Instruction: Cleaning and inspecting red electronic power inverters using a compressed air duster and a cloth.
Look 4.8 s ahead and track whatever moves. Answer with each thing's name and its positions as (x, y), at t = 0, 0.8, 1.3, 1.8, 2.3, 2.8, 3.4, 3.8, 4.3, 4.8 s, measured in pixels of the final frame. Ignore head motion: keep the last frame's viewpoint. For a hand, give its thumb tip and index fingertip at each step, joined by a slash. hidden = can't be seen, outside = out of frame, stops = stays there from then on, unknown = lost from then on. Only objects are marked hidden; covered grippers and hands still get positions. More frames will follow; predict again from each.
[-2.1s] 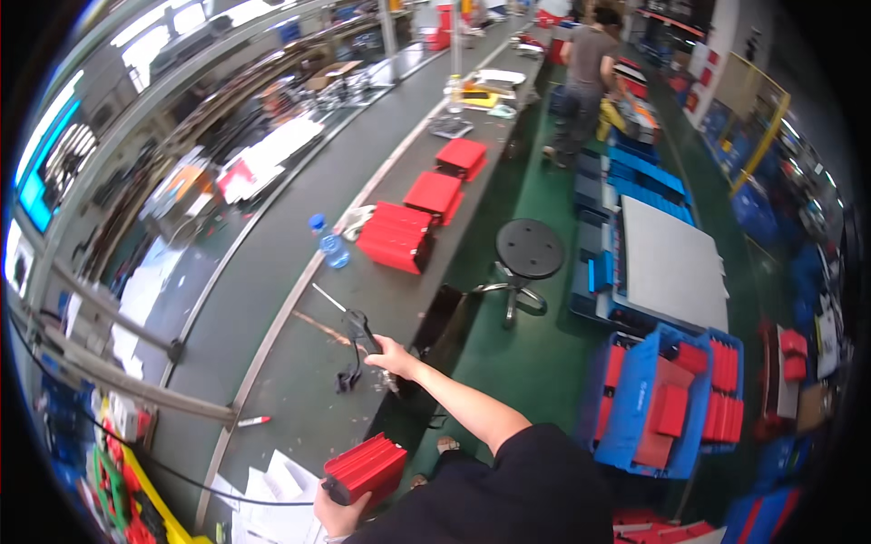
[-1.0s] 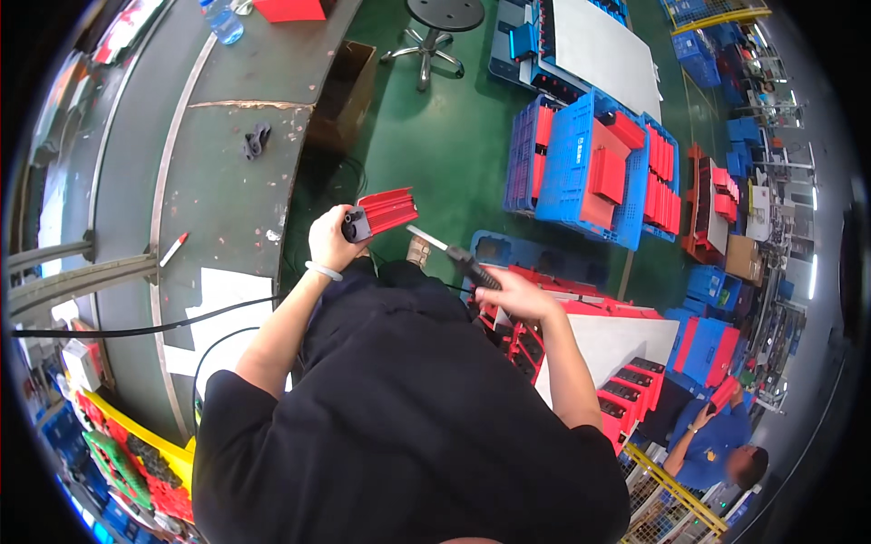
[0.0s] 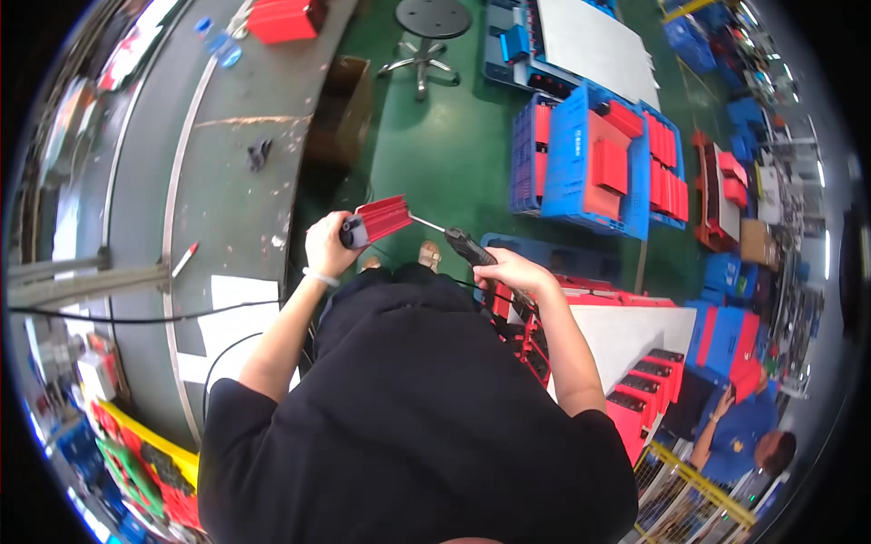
red power inverter: (377, 222) (365, 229) (364, 227) (367, 226) (358, 228) (355, 231) (359, 233) (359, 228) (358, 230) (295, 277)
black air duster gun: (467, 248) (458, 243) (456, 247) (446, 228) (474, 251) (460, 231) (442, 252) (465, 237) (463, 224) (289, 145)
left hand: (364, 240)/(351, 218) (355, 250)/(337, 228) (358, 249)/(336, 228) (362, 247)/(337, 227) (327, 218)/(339, 226) (320, 229)/(335, 239) (327, 235)/(343, 243) (326, 231)/(342, 236) (327, 237)/(342, 237) (275, 309)/(282, 298)
right hand: (472, 272)/(473, 272) (465, 268)/(468, 267) (466, 267)/(467, 267) (454, 251)/(453, 250) (486, 272)/(484, 266) (475, 256)/(479, 241) (469, 272)/(462, 250) (486, 255)/(486, 241) (481, 240)/(478, 233) (291, 154)/(296, 153)

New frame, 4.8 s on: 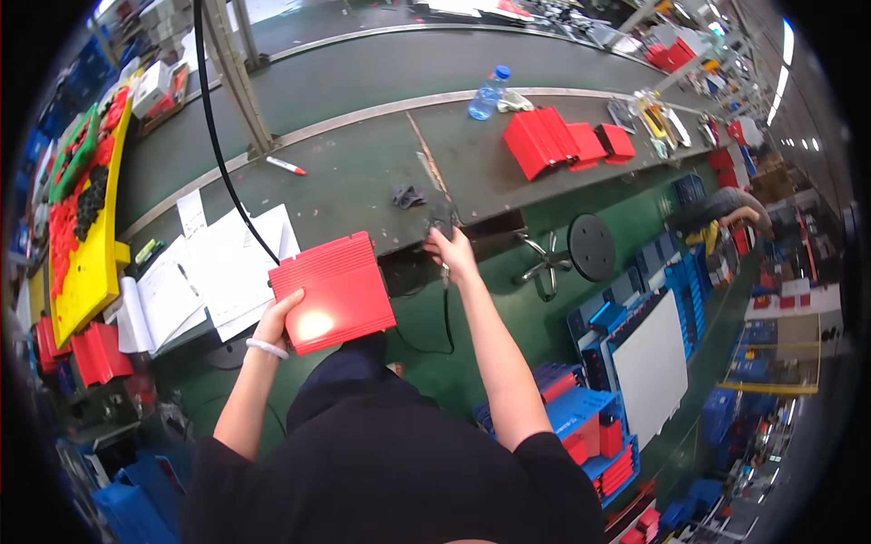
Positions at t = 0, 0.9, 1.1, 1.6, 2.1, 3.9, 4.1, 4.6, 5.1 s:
red power inverter: (333, 292) (403, 242) (430, 259) (447, 259) (454, 275) (418, 248) (410, 221) (440, 203) (453, 210)
black air duster gun: (441, 226) (346, 181) stops
dark grey cloth: (407, 197) (428, 194) (423, 208) (495, 227) (444, 222) (526, 195) (530, 224) (520, 201) (496, 250)
left hand: (298, 290)/(307, 286) (391, 266)/(365, 240) (426, 276)/(397, 246) (436, 283)/(407, 247) (448, 287)/(421, 255) (392, 247)/(385, 236) (371, 215)/(386, 218) (403, 192)/(420, 202) (432, 190)/(436, 207)
right hand: (431, 228)/(433, 229) (441, 206)/(438, 197) (432, 222)/(426, 214) (501, 226)/(496, 223) (450, 228)/(442, 221) (523, 195)/(522, 191) (531, 210)/(525, 214) (512, 212)/(514, 200) (475, 264)/(474, 252)

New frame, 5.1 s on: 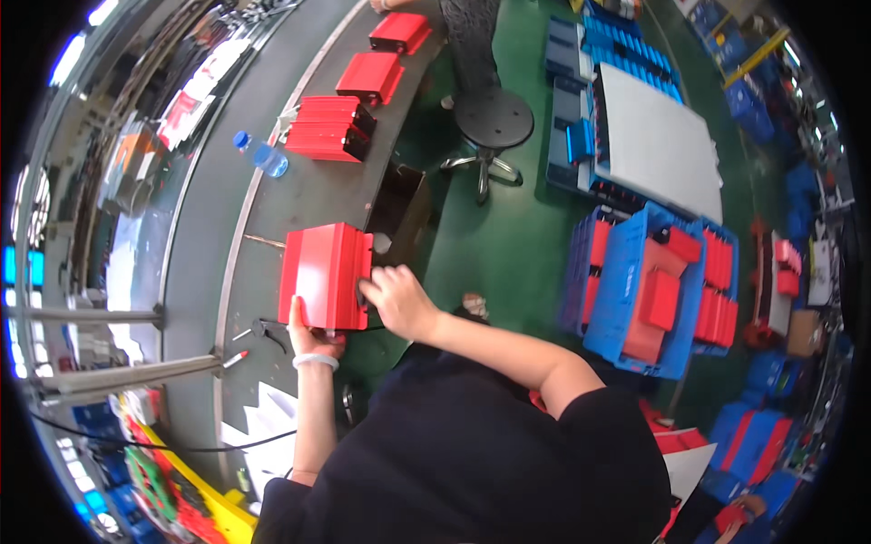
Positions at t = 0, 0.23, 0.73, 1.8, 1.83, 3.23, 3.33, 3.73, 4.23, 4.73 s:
red power inverter: (327, 276) (371, 275) (435, 330) (465, 309) (466, 308) (415, 265) (406, 260) (375, 255) (347, 232) (308, 238)
dark grey cloth: (363, 291) (414, 347) (518, 312) (523, 321) (526, 320) (442, 153) (431, 137) (409, 104) (384, 69) (299, 138)
left hand: (293, 292)/(317, 287) (341, 278)/(357, 284) (423, 324)/(407, 328) (462, 304)/(435, 306) (463, 304)/(436, 305) (391, 274)/(387, 277) (381, 273)/(383, 273) (349, 272)/(359, 270) (326, 269)/(343, 257) (297, 283)/(310, 262)
right hand: (377, 300)/(368, 291) (432, 341)/(422, 337) (521, 305)/(522, 310) (530, 307)/(520, 315) (532, 305)/(522, 314) (444, 155)/(434, 140) (434, 137)/(423, 126) (402, 97)/(392, 81) (378, 81)/(371, 76) (301, 150)/(300, 137)

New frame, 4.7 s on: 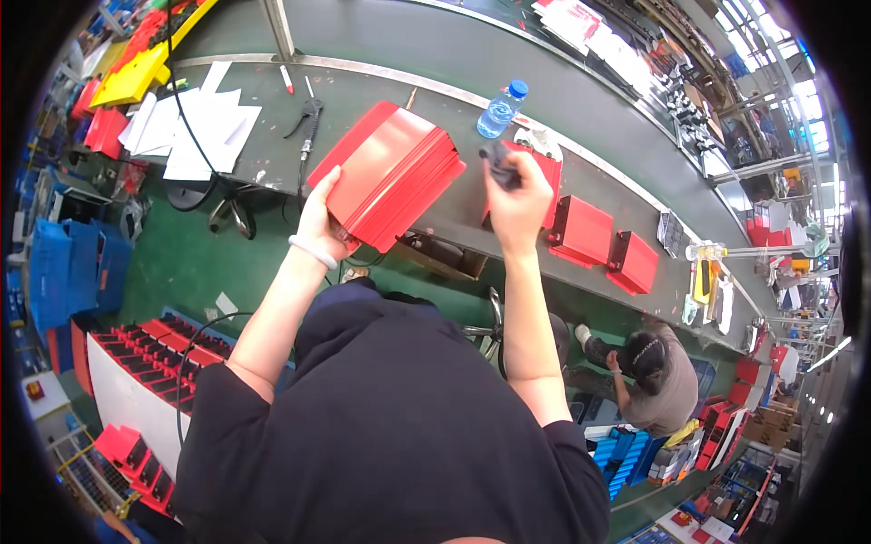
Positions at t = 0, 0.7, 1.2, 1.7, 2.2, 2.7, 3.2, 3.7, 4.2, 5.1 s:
red power inverter: (388, 174) (348, 149) (353, 158) (347, 161) (345, 163) (348, 159) (353, 155) (354, 156) (357, 156) (373, 144)
dark grey cloth: (501, 166) (343, 239) (422, 115) (393, 144) (424, 163) (421, 171) (425, 171) (425, 174) (431, 174) (449, 142)
left hand: (336, 166)/(364, 175) (299, 147)/(332, 154) (307, 156)/(341, 164) (305, 157)/(340, 162) (299, 159)/(335, 164) (300, 161)/(329, 162) (304, 154)/(334, 157) (305, 153)/(338, 158) (309, 154)/(340, 158) (325, 136)/(355, 144)
right hand: (487, 168)/(502, 167) (358, 249)/(361, 245) (419, 119)/(426, 110) (394, 165)/(388, 156) (430, 145)/(432, 137) (424, 146)/(430, 145) (428, 145)/(435, 143) (425, 154)/(430, 147) (429, 150)/(434, 147) (443, 163)/(445, 153)

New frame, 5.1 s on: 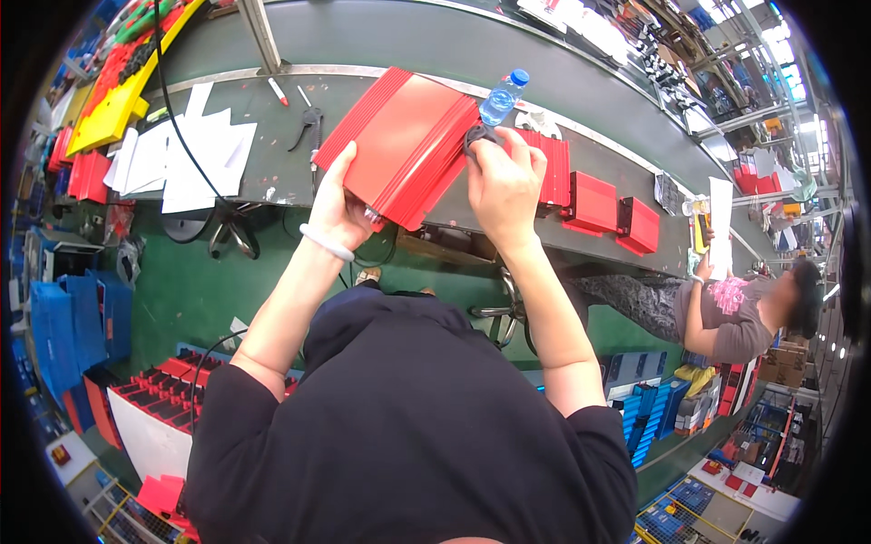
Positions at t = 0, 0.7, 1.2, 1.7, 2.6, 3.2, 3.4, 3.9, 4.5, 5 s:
red power inverter: (400, 147) (410, 131) (410, 131) (420, 146) (425, 193) (432, 205) (428, 214) (432, 233) (425, 251) (409, 249)
dark grey cloth: (479, 139) (505, 120) (418, 196) (499, 147) (481, 157) (486, 178) (453, 182) (519, 146) (457, 158) (460, 236)
left hand: (351, 144)/(379, 149) (354, 129)/(389, 140) (356, 128)/(395, 136) (374, 144)/(401, 147) (414, 225)/(393, 185) (417, 237)/(402, 193) (422, 241)/(409, 202) (413, 255)/(396, 211) (403, 266)/(397, 220) (385, 255)/(383, 219)
right hand: (475, 159)/(478, 149) (502, 127)/(510, 117) (435, 210)/(420, 199) (507, 158)/(504, 136) (478, 176)/(476, 164) (486, 192)/(485, 185) (456, 195)/(451, 184) (544, 145)/(536, 134) (468, 158)/(468, 155) (474, 250)/(461, 234)

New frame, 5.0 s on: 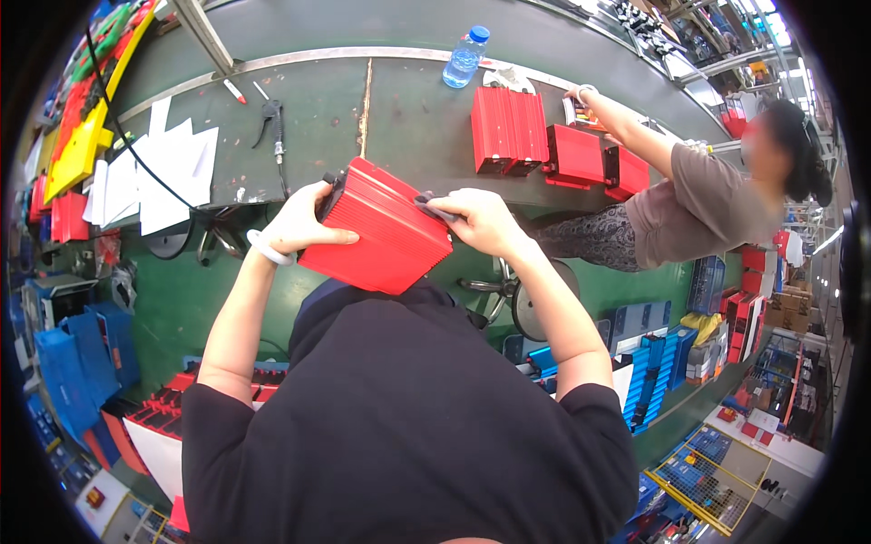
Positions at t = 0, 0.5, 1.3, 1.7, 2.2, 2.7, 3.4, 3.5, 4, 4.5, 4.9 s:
red power inverter: (380, 228) (372, 234) (370, 241) (351, 186) (355, 180) (372, 193) (401, 173) (398, 173) (392, 164) (408, 159) (418, 163)
dark grey cloth: (434, 207) (478, 211) (412, 220) (456, 163) (475, 183) (493, 188) (448, 263) (481, 225) (490, 144) hidden hidden
left hand: (355, 239)/(350, 202) (338, 259)/(339, 205) (352, 264)/(342, 216) (313, 186)/(319, 176) (295, 185)/(323, 180) (308, 188)/(346, 177) (340, 176)/(369, 171) (340, 177)/(367, 171) (336, 162)/(362, 159) (347, 102)/(375, 136) (348, 95)/(378, 133)
right hand: (450, 219)/(434, 205) (467, 222)/(478, 222) (424, 230)/(429, 223) (450, 176)/(444, 155) (468, 198)/(459, 189) (490, 184)/(481, 191) (466, 264)/(457, 255) (496, 242)/(491, 238) (481, 169)/(481, 143) (460, 161)/(436, 163) (459, 161)/(433, 160)

